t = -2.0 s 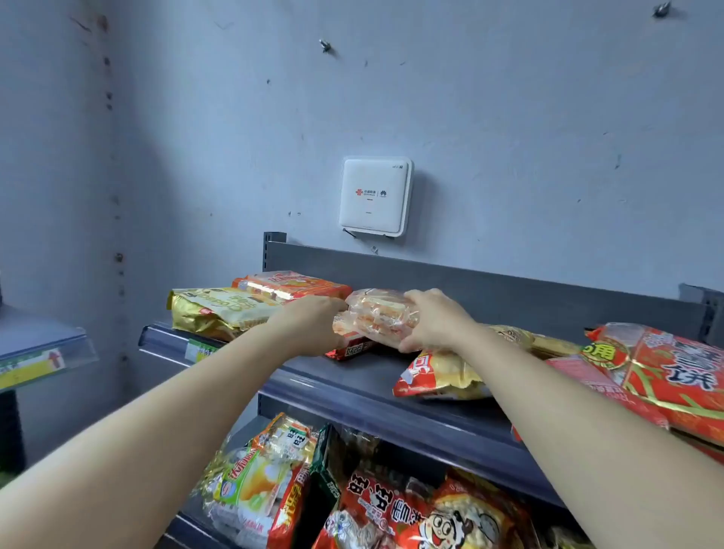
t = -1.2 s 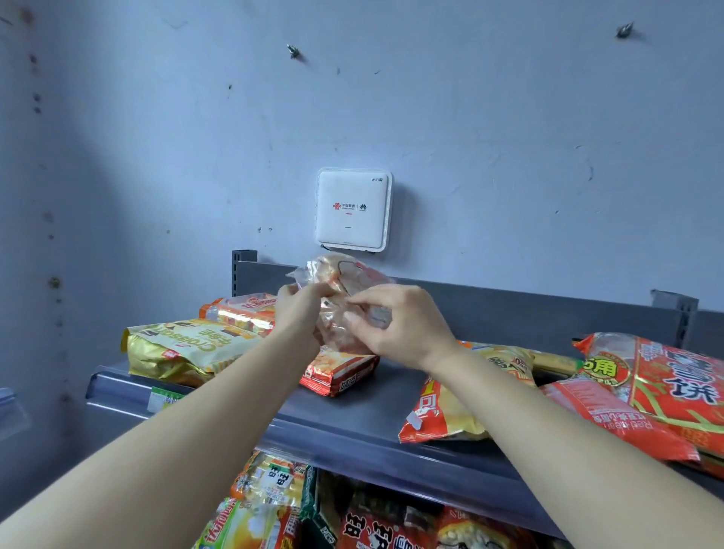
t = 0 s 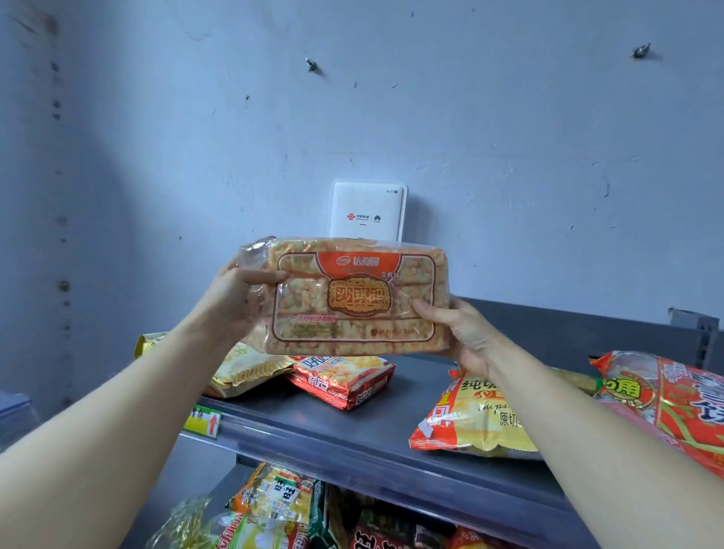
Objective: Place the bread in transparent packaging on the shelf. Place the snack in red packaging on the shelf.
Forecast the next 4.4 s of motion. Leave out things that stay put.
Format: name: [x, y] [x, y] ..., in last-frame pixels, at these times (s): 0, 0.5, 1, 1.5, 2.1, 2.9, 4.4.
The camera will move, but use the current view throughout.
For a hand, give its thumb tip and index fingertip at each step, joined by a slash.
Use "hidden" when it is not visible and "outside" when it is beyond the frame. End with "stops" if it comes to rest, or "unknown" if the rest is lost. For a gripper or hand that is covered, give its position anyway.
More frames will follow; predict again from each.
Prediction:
transparent pack of sachima bread: [353, 297] [394, 288] [525, 284] [647, 304] outside outside [570, 397]
red Want Want snow cracker bag: [667, 402] [667, 402] [667, 402] [667, 402] [717, 434] [606, 313] [679, 276]
left hand: [285, 281]/[281, 254] [337, 286]/[322, 291] [491, 295]/[465, 297] outside/[638, 326] outside [616, 298]/[606, 299] [691, 227]/[707, 232]
right hand: [407, 305]/[407, 297] [446, 285]/[456, 276] [669, 289]/[679, 283] outside outside outside outside

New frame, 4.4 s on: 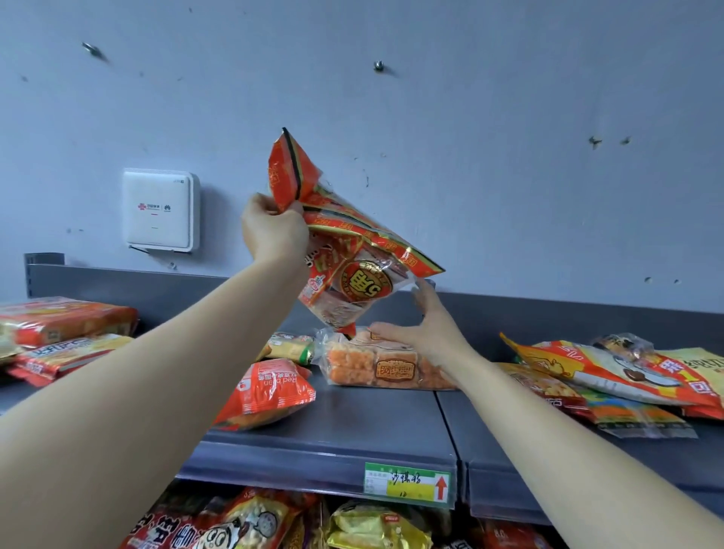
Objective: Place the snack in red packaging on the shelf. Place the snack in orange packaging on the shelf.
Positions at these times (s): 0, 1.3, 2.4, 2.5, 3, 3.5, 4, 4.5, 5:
transparent pack of sachima bread: [385, 363] [413, 352] stops
red Want Want snow cracker bag: [345, 247] [298, 237] outside outside outside outside outside outside outside
orange Daliyuan pie bag: [66, 320] [66, 320] [66, 320] [66, 320] [66, 320] [66, 320] [29, 323] [97, 298] [152, 277]
left hand: [293, 204]/[288, 207] [285, 256]/[277, 274] outside outside outside outside outside outside outside
right hand: [368, 326]/[411, 276] [343, 255]/[322, 269] [72, 219]/[99, 213] [99, 211]/[124, 207] [81, 224]/[98, 221] [28, 297]/[81, 280] [37, 331]/[47, 321] [112, 259]/[106, 260] [169, 228]/[167, 236]

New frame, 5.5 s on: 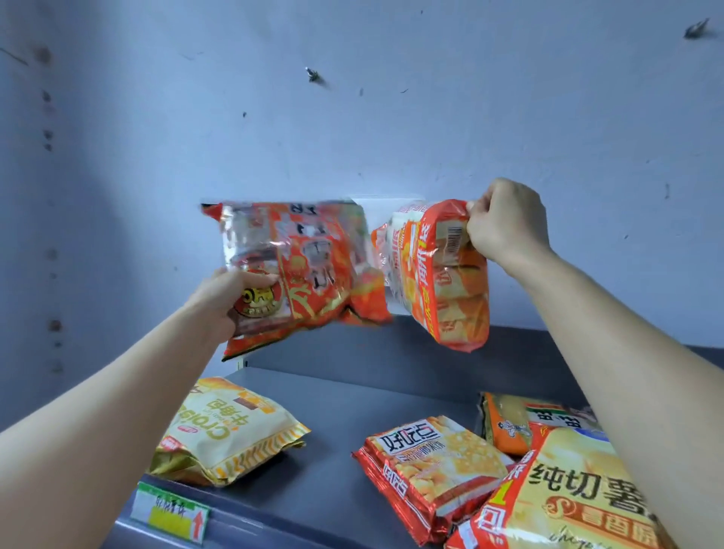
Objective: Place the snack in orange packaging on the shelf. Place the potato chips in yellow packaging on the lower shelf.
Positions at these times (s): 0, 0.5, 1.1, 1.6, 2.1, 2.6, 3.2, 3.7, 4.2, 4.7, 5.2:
red Want Want snow cracker bag: [296, 272] [379, 346] [423, 344] stops
orange Daliyuan pie bag: [436, 272] [511, 272] [450, 262] [436, 276] [538, 266] outside hidden hidden hidden hidden hidden
left hand: [285, 284]/[267, 277] [342, 351]/[330, 336] [396, 216]/[416, 257] [389, 282]/[390, 271] [416, 288]/[397, 259] [613, 310]/[557, 271] outside unknown
right hand: [477, 196]/[482, 208] [546, 187]/[552, 200] [452, 218]/[463, 219] [441, 260]/[472, 225] [533, 250]/[531, 227] outside unknown

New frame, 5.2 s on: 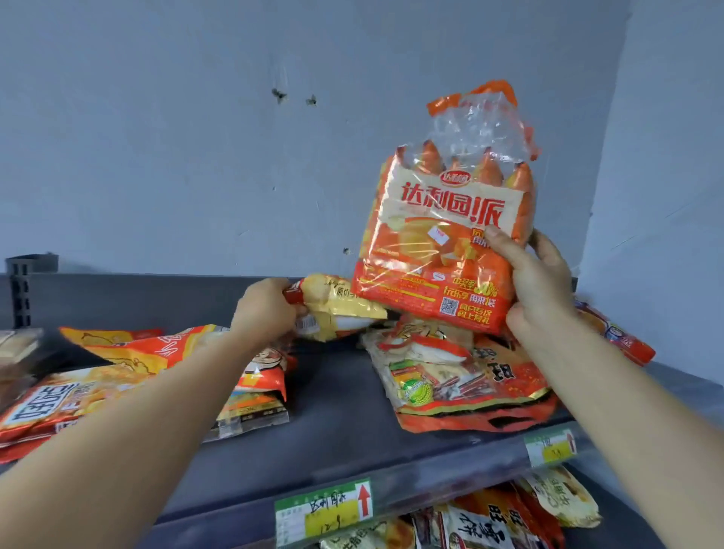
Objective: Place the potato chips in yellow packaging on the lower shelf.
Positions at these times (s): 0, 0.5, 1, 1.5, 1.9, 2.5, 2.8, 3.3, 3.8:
orange Daliyuan pie bag: [447, 226] [355, 308] [329, 320] [326, 355] [326, 355] [326, 355] hidden hidden hidden
yellow Copico potato chip bag: [334, 306] [242, 226] [240, 237] [284, 242] [246, 233] outside hidden hidden hidden
left hand: [299, 309]/[294, 306] [203, 262]/[196, 258] [197, 275]/[183, 277] [243, 284]/[234, 287] [228, 340]/[183, 290] unknown
right hand: [482, 227]/[501, 224] [376, 287]/[400, 276] [353, 304]/[364, 294] [312, 257]/[306, 247] [282, 282]/[300, 253] outside unknown

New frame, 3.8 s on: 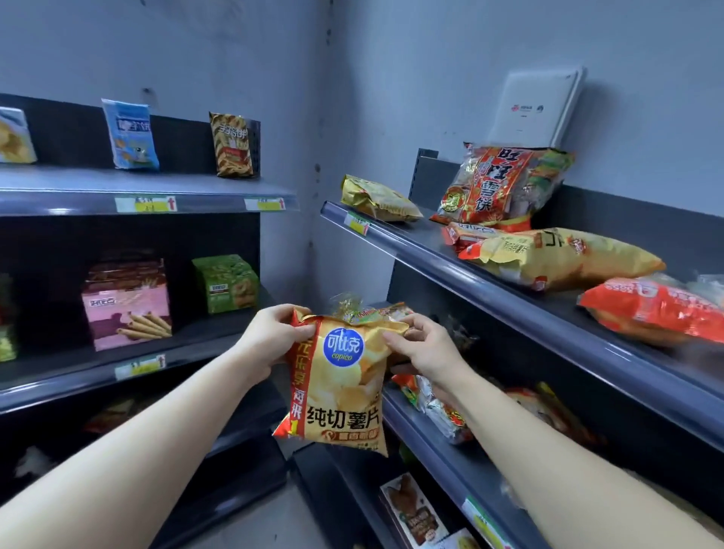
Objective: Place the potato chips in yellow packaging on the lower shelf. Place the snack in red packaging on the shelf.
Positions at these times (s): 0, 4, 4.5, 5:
yellow Copico potato chip bag: [339, 379] [422, 299] [409, 308] [409, 308]
Want Want senbei pack with green edge: [390, 312] [375, 275] [419, 318] [511, 380]
left hand: [315, 324]/[313, 312] [354, 252]/[357, 246] [399, 282]/[389, 276] [460, 360]/[457, 353]
right hand: [383, 335]/[389, 328] [417, 291]/[412, 297] [435, 334]/[441, 326] [526, 398]/[548, 397]

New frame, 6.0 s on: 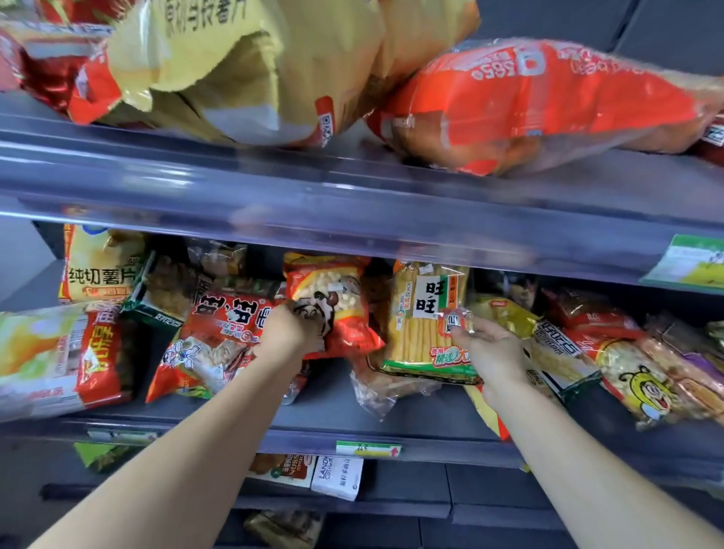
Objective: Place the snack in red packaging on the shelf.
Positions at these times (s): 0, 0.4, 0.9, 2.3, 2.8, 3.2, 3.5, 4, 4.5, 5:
Want Want senbei pack with green edge: [430, 319] [393, 323] [419, 361] [419, 361] hidden hidden hidden hidden hidden hidden
red Wangzai mini bun snack bag: [330, 306] [317, 285] [371, 301] outside outside outside outside outside outside outside
left hand: [319, 314]/[307, 313] [301, 283]/[268, 267] [359, 309]/[348, 302] outside outside outside outside outside outside outside
right hand: [451, 326]/[466, 316] [419, 332]/[430, 320] [394, 304]/[402, 290] outside unknown

